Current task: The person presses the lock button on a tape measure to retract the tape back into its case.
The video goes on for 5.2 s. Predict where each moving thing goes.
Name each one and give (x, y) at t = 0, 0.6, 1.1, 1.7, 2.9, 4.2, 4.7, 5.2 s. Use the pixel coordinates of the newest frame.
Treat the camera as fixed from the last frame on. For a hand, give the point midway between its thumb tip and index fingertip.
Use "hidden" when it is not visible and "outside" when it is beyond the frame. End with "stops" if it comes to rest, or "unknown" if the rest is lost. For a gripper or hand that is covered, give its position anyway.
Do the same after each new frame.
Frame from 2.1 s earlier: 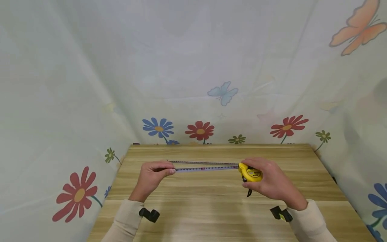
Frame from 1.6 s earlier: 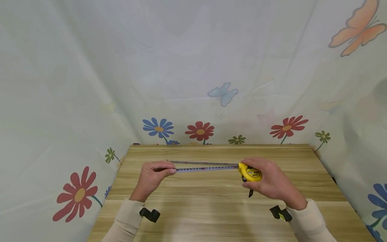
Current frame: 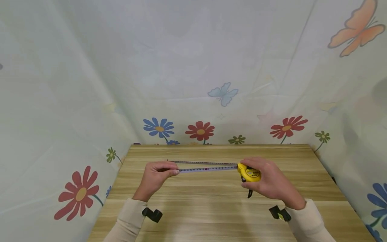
yellow tape measure with black strap: (250, 173) (249, 173) (247, 173) (247, 173) (245, 174) (241, 173) stops

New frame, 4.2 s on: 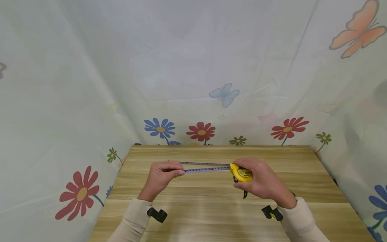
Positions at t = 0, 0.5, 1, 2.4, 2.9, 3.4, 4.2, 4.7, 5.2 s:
yellow tape measure with black strap: (242, 173) (240, 174) (240, 173) (238, 173) (237, 173) (236, 173) (235, 174) stops
left hand: (181, 170) (179, 169) (181, 169) (185, 170) (186, 170) (187, 171) (189, 171) stops
right hand: (228, 173) (226, 172) (225, 173) (224, 172) (223, 172) (221, 173) (221, 173) (220, 174) (218, 175)

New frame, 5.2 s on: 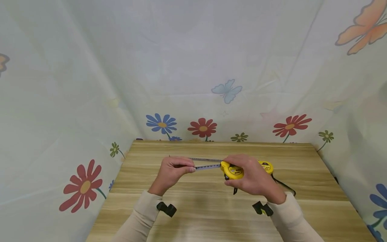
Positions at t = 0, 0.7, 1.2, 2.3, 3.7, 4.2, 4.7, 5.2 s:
yellow tape measure with black strap: (233, 171) (231, 172) (230, 172) (229, 172) (227, 173) (227, 174) (225, 173) (224, 174)
right hand: (219, 171) (217, 171) (216, 171) (216, 172) (213, 173) (212, 174) stops

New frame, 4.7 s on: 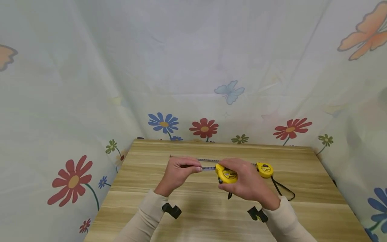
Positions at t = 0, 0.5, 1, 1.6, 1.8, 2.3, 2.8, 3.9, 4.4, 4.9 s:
yellow tape measure with black strap: (227, 173) (226, 174) (223, 174) (222, 173) (222, 173) (222, 174) (222, 173) (221, 175) stops
right hand: (213, 174) (212, 174) (209, 174) (208, 174) (208, 173) (209, 174) (209, 173) (207, 174) (206, 178) (208, 179)

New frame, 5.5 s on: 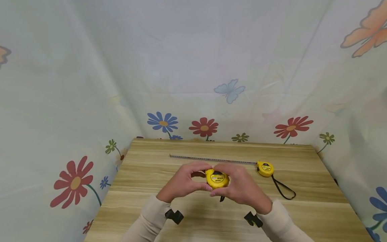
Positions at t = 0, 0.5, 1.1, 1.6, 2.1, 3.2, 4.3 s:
yellow tape measure with black strap: (217, 179) (212, 193) (200, 198) stops
left hand: (210, 176) (205, 190) (197, 197) (192, 198) (188, 184) (167, 156) (169, 155)
right hand: (205, 181) (199, 193) (192, 198) (189, 198) (197, 184) (240, 162) (253, 166)

